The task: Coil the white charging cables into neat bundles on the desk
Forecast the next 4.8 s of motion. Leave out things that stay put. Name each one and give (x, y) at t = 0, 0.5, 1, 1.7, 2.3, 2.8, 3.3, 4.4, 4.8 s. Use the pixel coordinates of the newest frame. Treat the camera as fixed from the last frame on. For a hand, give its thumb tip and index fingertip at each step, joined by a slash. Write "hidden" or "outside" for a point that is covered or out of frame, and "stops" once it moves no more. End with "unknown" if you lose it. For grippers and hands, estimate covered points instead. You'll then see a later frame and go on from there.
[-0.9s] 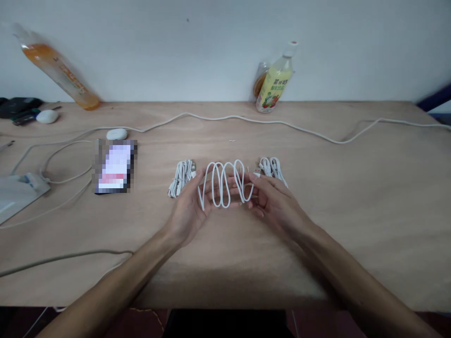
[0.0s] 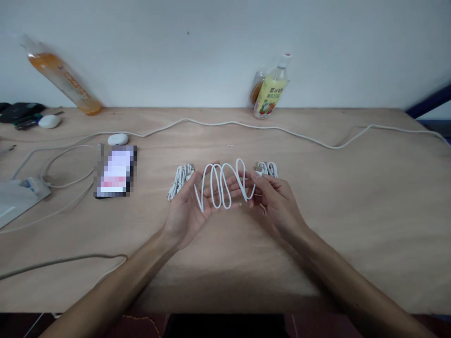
loosely coiled white USB charging cable: (223, 185) (226, 187) (227, 190) (230, 190) (232, 190) (233, 190) (234, 192) (231, 193) (231, 194)
left hand: (200, 171)/(217, 159) (202, 171)/(221, 162) (203, 173)/(223, 162) (205, 173)/(224, 163) (205, 175)/(224, 165) (209, 176)/(225, 167) (234, 195)/(232, 170) (226, 182)/(237, 176) (226, 181)/(238, 178)
right hand: (246, 170)/(234, 182) (247, 178)/(235, 189) (236, 191)/(235, 190) (237, 190)/(239, 192) (238, 189)/(254, 196) (239, 190)/(252, 194) (239, 190)/(241, 190) (236, 194)/(236, 193) (235, 195)/(236, 194)

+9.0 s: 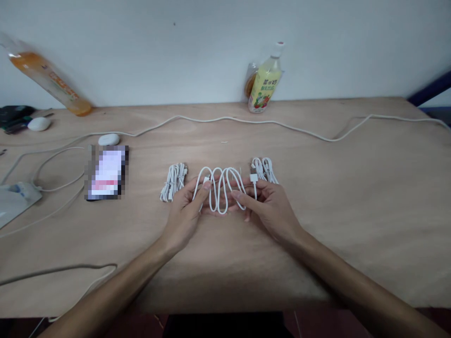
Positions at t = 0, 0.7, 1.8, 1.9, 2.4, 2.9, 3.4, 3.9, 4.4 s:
right hand: (227, 192)/(227, 190) (229, 190)/(233, 189) (239, 177)/(239, 185) (239, 176)/(240, 185) (238, 178)/(238, 185) (233, 184)/(237, 183) stops

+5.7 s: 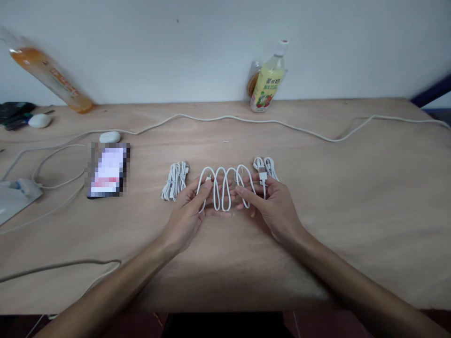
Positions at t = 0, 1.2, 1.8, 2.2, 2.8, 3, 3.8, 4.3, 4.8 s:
left hand: (218, 180)/(225, 179) (219, 180)/(225, 179) (220, 180)/(226, 179) (220, 180)/(225, 179) (221, 180)/(225, 179) (224, 182)/(226, 179) (226, 186)/(224, 177) (224, 184)/(223, 176) (222, 183)/(224, 175)
right hand: (233, 186)/(240, 183) (233, 186)/(239, 184) (233, 186)/(237, 185) (233, 186)/(235, 186) (233, 187)/(236, 187) (233, 187)/(236, 188) (232, 189)/(237, 190) (231, 189)/(233, 190) (232, 188)/(230, 191)

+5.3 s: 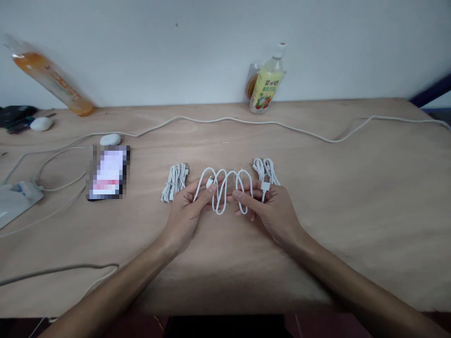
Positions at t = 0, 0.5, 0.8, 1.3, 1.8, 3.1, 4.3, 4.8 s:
left hand: (223, 184)/(226, 178) (225, 185)/(226, 179) (223, 183)/(223, 178) (223, 184)/(219, 180) (222, 185)/(216, 184) (212, 177)/(219, 168) (224, 185)/(228, 189) (226, 191)/(237, 192)
right hand: (231, 190)/(231, 193) (230, 190)/(230, 192) (230, 189)/(230, 191) (231, 189)/(230, 192) (232, 188)/(233, 192) (225, 180)/(237, 186) (225, 186)/(223, 186) (225, 184)/(227, 189)

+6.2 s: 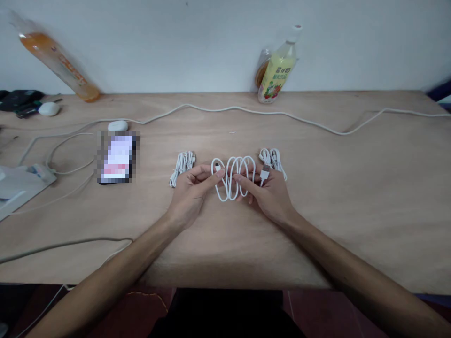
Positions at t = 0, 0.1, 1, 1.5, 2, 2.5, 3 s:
left hand: (230, 170)/(225, 175) (229, 169)/(224, 174) (239, 177)/(233, 177) (240, 180)/(233, 182) (240, 181)/(232, 182) (240, 184)/(231, 182) (238, 182)/(227, 180)
right hand: (230, 177)/(234, 177) (230, 177)/(234, 177) (233, 175)/(240, 178) (230, 179)/(238, 179) (227, 181)/(237, 183) (228, 178)/(239, 186) (234, 170)/(242, 185)

